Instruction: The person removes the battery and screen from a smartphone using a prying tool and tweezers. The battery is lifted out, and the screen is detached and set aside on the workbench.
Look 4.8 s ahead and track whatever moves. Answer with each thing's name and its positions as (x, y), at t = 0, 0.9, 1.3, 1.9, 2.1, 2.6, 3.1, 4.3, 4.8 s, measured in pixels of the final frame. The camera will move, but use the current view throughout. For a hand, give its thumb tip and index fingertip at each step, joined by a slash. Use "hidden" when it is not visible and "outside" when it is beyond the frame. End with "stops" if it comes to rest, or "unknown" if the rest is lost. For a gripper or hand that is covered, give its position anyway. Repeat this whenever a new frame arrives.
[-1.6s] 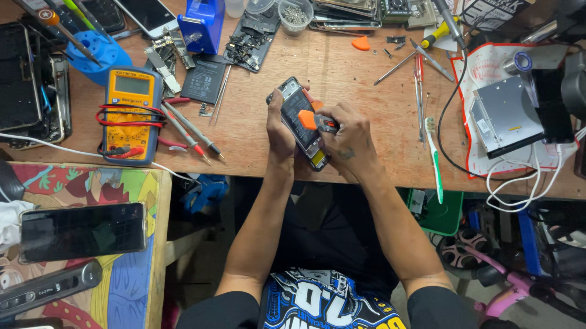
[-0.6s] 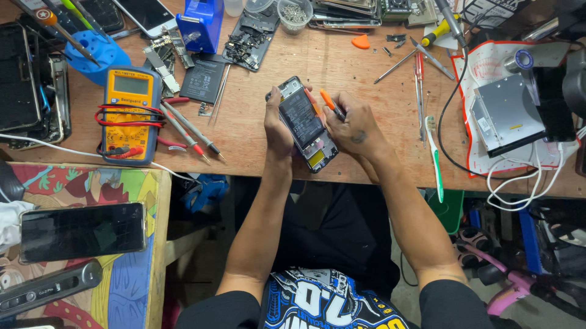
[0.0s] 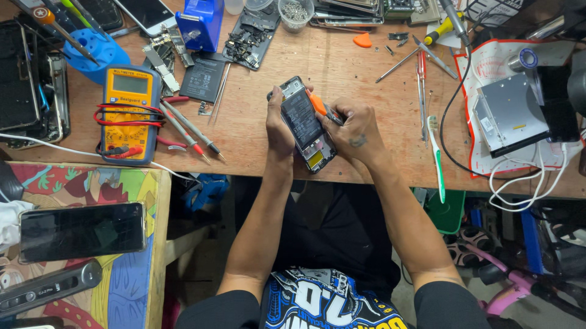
orange and black utility knife: (328, 111) (322, 117) (342, 116) (317, 112) (305, 116) (324, 107) (341, 95) (358, 135) (367, 112)
right hand: (321, 116)/(326, 116) (321, 121)/(325, 114) (328, 117)/(333, 114) (321, 116)/(322, 112) (319, 124)/(322, 113) (321, 114)/(326, 112) (327, 113)/(328, 122) (328, 123)/(336, 117) (351, 104)/(344, 105)

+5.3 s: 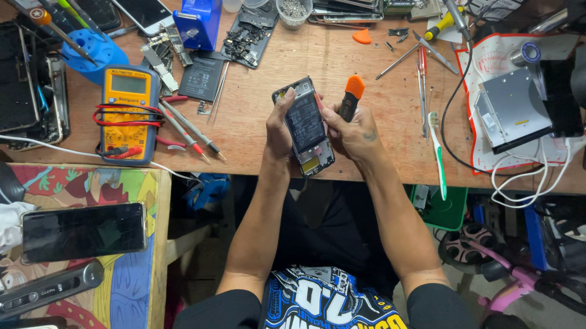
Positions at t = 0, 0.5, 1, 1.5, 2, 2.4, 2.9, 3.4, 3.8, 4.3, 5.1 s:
orange and black utility knife: (349, 102) (342, 99) (344, 98) (364, 94) (362, 137) (355, 142) (363, 138) (343, 118) (342, 112) (353, 103) (379, 127)
left hand: (289, 91)/(317, 96) (286, 92)/(313, 92) (295, 94)/(312, 95) (283, 93)/(312, 91) (277, 90)/(309, 89) (277, 90)/(308, 90) (278, 90)/(307, 89) (277, 89)/(308, 88) (267, 85)/(305, 88) (265, 89)/(311, 92) (265, 86)/(305, 82)
right hand: (326, 110)/(325, 118) (320, 109)/(325, 113) (322, 113)/(326, 120) (348, 92)/(336, 107) (335, 128)/(337, 122) (326, 135)/(333, 124) (342, 125)/(340, 123) (324, 117)/(325, 117) (324, 114)/(325, 119) (324, 116)/(323, 120) (351, 122)/(348, 114)

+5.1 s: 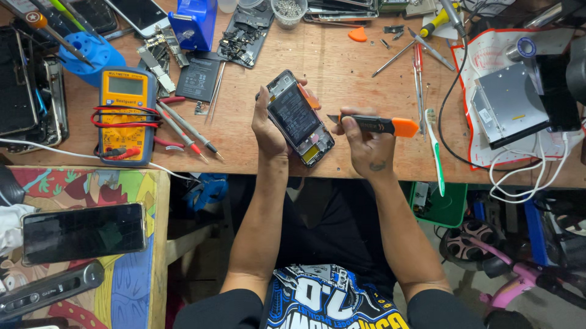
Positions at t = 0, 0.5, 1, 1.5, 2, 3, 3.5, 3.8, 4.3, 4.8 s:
orange and black utility knife: (375, 124) (363, 126) (353, 128) (355, 102) (353, 103) (358, 106) (358, 111) (357, 113) (358, 116) (360, 110)
right hand: (347, 120)/(344, 112) (332, 125)/(334, 117) (324, 123)/(329, 114) (338, 108)/(329, 108) (339, 111)/(329, 108) (328, 117)/(329, 112) (328, 121)/(332, 112) (328, 124)/(331, 114) (326, 127)/(332, 117) (329, 119)/(330, 118)

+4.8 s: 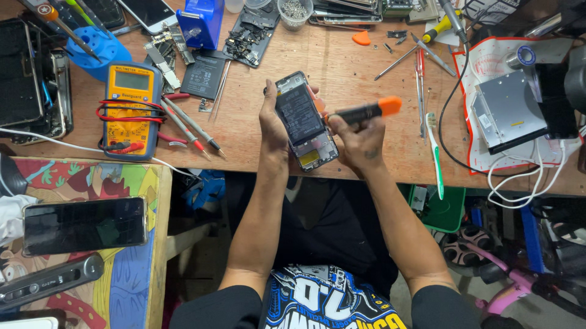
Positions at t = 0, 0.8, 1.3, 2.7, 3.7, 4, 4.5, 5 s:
smartphone chassis: (305, 121) (303, 121) (301, 115) (297, 105) (279, 105) (279, 107) (282, 110) (303, 94)
black phone battery: (300, 114) (299, 116) (309, 111) (365, 110) (384, 92) (373, 102) (383, 93) (383, 93)
orange and black utility knife: (364, 112) (353, 109) (332, 91) (351, 126) (390, 78) (383, 82) (395, 79) (368, 89)
left hand: (264, 82)/(308, 89) (266, 82)/(307, 85) (269, 80)/(305, 82) (284, 109)/(292, 78) (226, 76)/(264, 66) (225, 81)/(268, 75) (225, 97)/(258, 82) (246, 104)/(268, 88)
right hand: (334, 120)/(335, 119) (321, 118)/(323, 109) (305, 113)/(309, 106) (324, 115)/(339, 121) (362, 102)/(368, 96) (360, 106)/(368, 94) (371, 87)/(383, 78) (341, 106)/(347, 87)

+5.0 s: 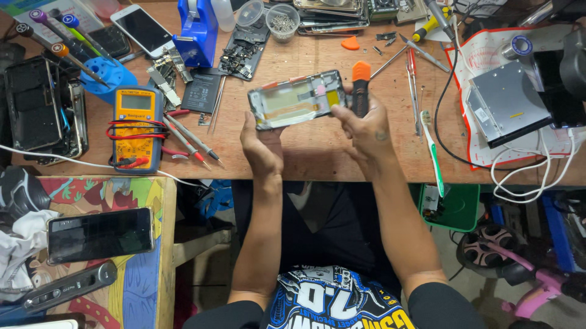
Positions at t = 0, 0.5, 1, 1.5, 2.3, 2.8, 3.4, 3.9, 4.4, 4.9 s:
smartphone chassis: (298, 100) (312, 124) (283, 107) (281, 106) (299, 103) (292, 112) (295, 111) (295, 111) (295, 112) (289, 111)
orange and black utility knife: (361, 90) (356, 79) (334, 97) (347, 96) stops
left hand: (244, 113)/(265, 96) (304, 134)/(307, 119) (283, 119)/(280, 109) (284, 118)/(280, 107) (296, 123)/(300, 97) (271, 109)/(301, 115) (271, 111)/(300, 113) (271, 110)/(299, 112) (270, 107)/(299, 111) (263, 106)/(299, 98)
right hand: (334, 108)/(340, 90) (337, 96)/(334, 84) (331, 108)/(337, 91) (340, 105)/(350, 80) (289, 107)/(295, 109) (288, 117)/(294, 120) (290, 119)/(297, 121) (293, 120)/(298, 123) (299, 118)/(303, 122) (304, 122)/(306, 124)

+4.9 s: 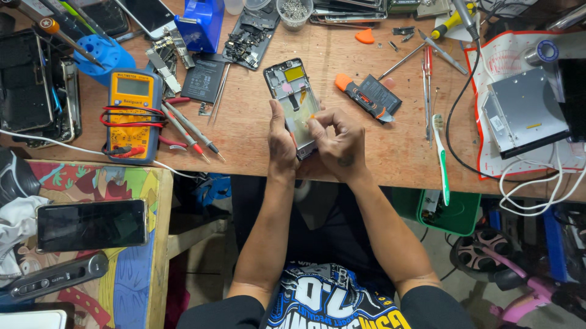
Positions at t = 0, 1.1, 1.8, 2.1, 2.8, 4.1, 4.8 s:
smartphone chassis: (296, 108) (309, 117) (310, 117) (308, 115) (301, 114) (307, 117) (326, 104)
left hand: (269, 101)/(307, 95) (318, 120)/(318, 110) (319, 119)/(322, 117) (317, 119)/(319, 106) (273, 112)/(300, 96) (291, 106)/(303, 87) (279, 106)/(300, 95)
right hand: (312, 121)/(314, 124) (314, 104)/(312, 88) (319, 107)/(320, 105) (318, 110)/(319, 103) (298, 154)/(311, 116) (309, 153)/(312, 120) (342, 130)/(329, 106)

